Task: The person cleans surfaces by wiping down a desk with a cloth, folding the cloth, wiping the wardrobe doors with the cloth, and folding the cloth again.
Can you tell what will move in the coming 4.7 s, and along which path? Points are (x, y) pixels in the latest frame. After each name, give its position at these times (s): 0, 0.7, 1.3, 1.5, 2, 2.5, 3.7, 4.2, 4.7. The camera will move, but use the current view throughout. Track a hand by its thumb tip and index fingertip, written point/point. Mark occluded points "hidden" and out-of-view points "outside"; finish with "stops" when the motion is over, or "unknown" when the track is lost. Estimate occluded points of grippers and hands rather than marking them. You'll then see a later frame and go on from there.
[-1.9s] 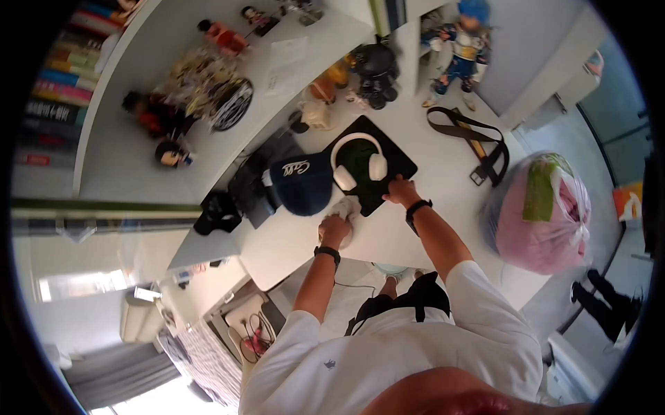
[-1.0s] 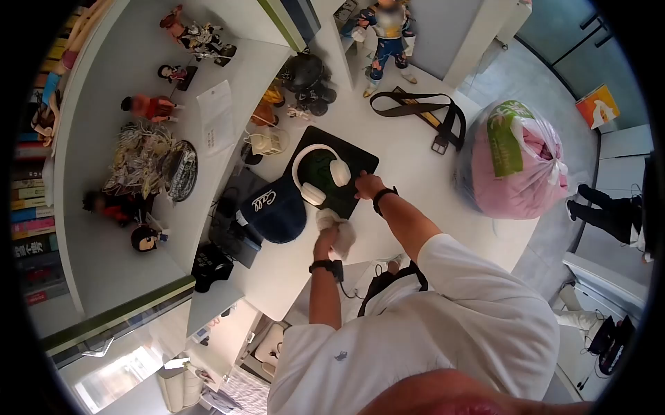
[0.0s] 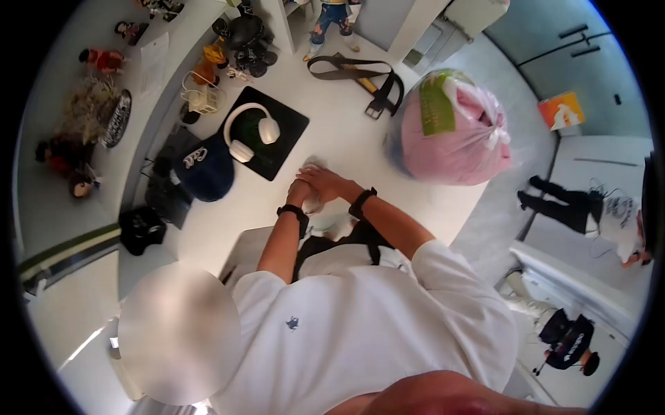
beige cleaning cloth: (313, 185) (315, 188) (338, 202) (333, 198) (355, 201) (361, 198) (443, 221) (429, 230) (448, 244)
left hand: (322, 185)/(318, 175) (227, 249)/(228, 231) (234, 408)/(213, 403) (235, 404)/(213, 399) outside unknown
right hand: (319, 203)/(297, 178) (322, 185)/(308, 174) (344, 216)/(332, 190) (336, 207)/(327, 179) (358, 209)/(354, 193) (358, 206)/(354, 190) (436, 235)/(447, 215) (424, 243)/(424, 226) (451, 235)/(447, 230)

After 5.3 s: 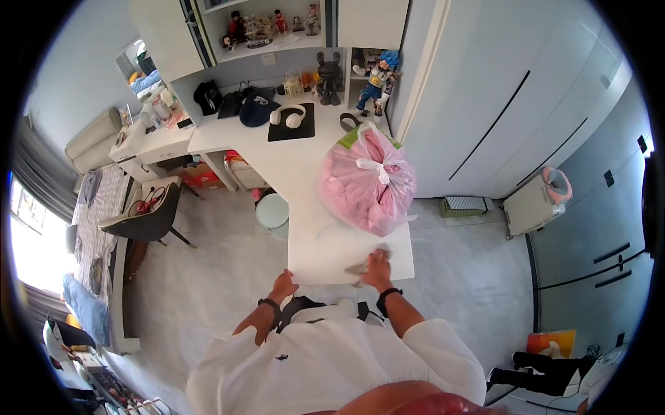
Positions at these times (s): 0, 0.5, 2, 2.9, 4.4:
beige cleaning cloth: (369, 265) (383, 264) (341, 275) (332, 270) (322, 262)
left hand: (297, 285)/(290, 274) (293, 279)/(287, 261) (324, 291)/(338, 275) (325, 290)/(309, 271) (325, 273)/(305, 268)
right hand: (366, 272)/(370, 257) (382, 272)/(388, 256) (351, 294)/(349, 273) (350, 296)/(354, 275) (357, 285)/(347, 268)

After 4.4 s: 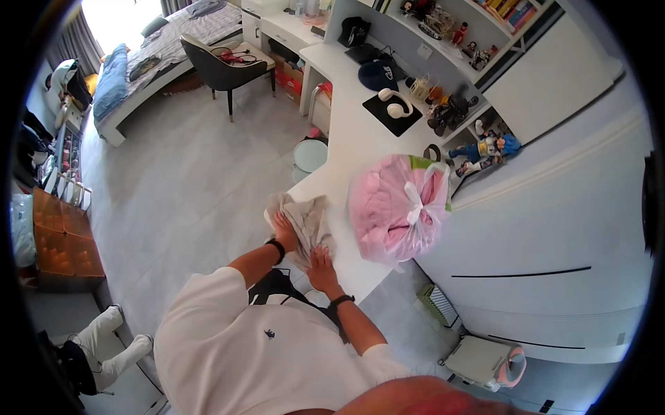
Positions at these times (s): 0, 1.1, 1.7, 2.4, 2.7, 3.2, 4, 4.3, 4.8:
beige cleaning cloth: (302, 226) (346, 281) (347, 289) (351, 290) (358, 289) (348, 297) (361, 298) (355, 298) (387, 286)
left hand: (295, 236)/(286, 217) (339, 277)/(346, 264) (339, 293)/(343, 289) (333, 307)/(345, 293) (346, 298)/(353, 292) (328, 308)/(338, 304) (345, 301)/(359, 292) (336, 296)/(349, 293) (382, 288)/(384, 283)
right hand: (306, 271)/(314, 251) (359, 300)/(359, 282) (367, 302)/(359, 296) (343, 311)/(347, 294) (371, 291)/(368, 277) (355, 308)/(353, 297) (362, 306)/(365, 299) (352, 316)/(353, 312) (389, 295)/(391, 288)

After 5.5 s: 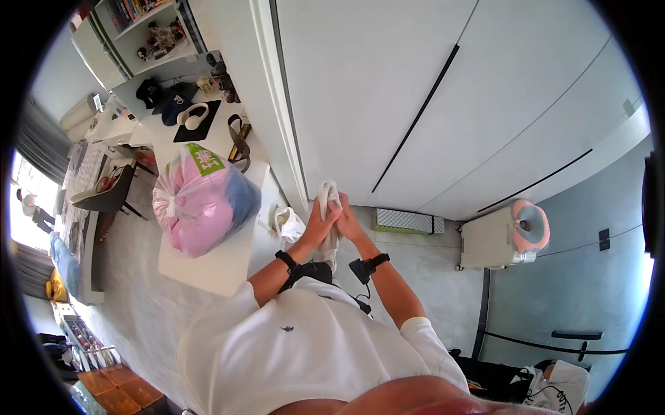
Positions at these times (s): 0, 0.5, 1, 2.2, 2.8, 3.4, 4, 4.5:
beige cleaning cloth: (328, 202) (336, 75) (332, 26) (358, 51) (390, 137) (443, 74) (449, 89) (458, 123)
left hand: (336, 209)/(329, 193) (339, 87)/(328, 71) (353, 42)/(344, 20) (364, 61)/(349, 34) (392, 126)/(395, 126) (424, 114)/(427, 100) (432, 130)/(434, 113) (441, 100)/(435, 84)
right hand: (333, 202)/(333, 193) (418, 78)/(423, 83) (446, 63)/(451, 71) (443, 76)/(445, 80) (393, 146)/(402, 134) (456, 78)/(460, 69) (467, 91)/(471, 81) (461, 126)/(458, 118)

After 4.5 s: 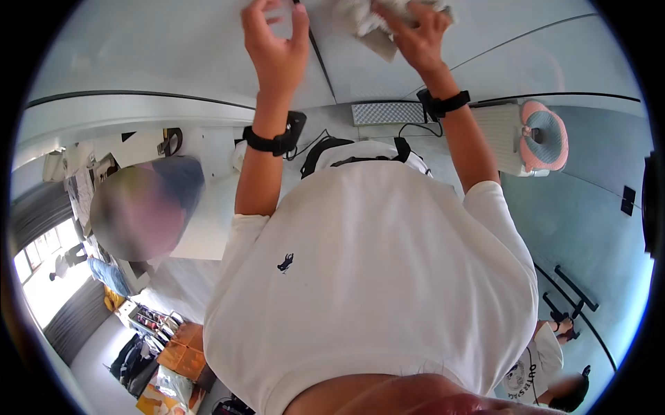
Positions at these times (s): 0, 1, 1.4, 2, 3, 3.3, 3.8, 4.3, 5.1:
beige cleaning cloth: (390, 21) (460, 67) (524, 35) (467, 83) outside (396, 24) (559, 32) (557, 19) outside
right hand: (400, 23)/(385, 12) (473, 77)/(476, 63) (529, 36)/(543, 24) (483, 84)/(486, 71) unknown

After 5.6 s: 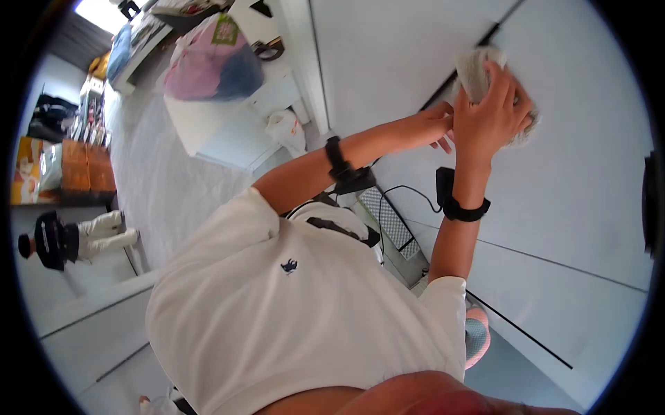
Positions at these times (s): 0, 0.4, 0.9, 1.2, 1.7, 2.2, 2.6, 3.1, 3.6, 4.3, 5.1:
beige cleaning cloth: (494, 91) (410, 136) (427, 76) (416, 96) (355, 112) (319, 89) (331, 88) (334, 115) (330, 44) (318, 102) (259, 137)
left hand: (458, 121)/(462, 114) (405, 128)/(410, 129) (412, 84)/(413, 69) (406, 109)/(403, 94) (350, 107)/(355, 117) (316, 83)/(316, 88) (325, 84)/(329, 90) (330, 106)/(327, 115) (332, 39)/(329, 41) (327, 102)/(316, 98) (258, 144)/(258, 132)
right hand: (474, 91)/(487, 64) (413, 131)/(423, 116) (436, 83)/(457, 84) (419, 108)/(438, 109) (357, 127)/(365, 113) (336, 64)/(342, 64) (360, 48)/(368, 51) (373, 48)/(368, 49) (384, 55)/(376, 54) (378, 115)/(373, 110) (267, 160)/(257, 119)

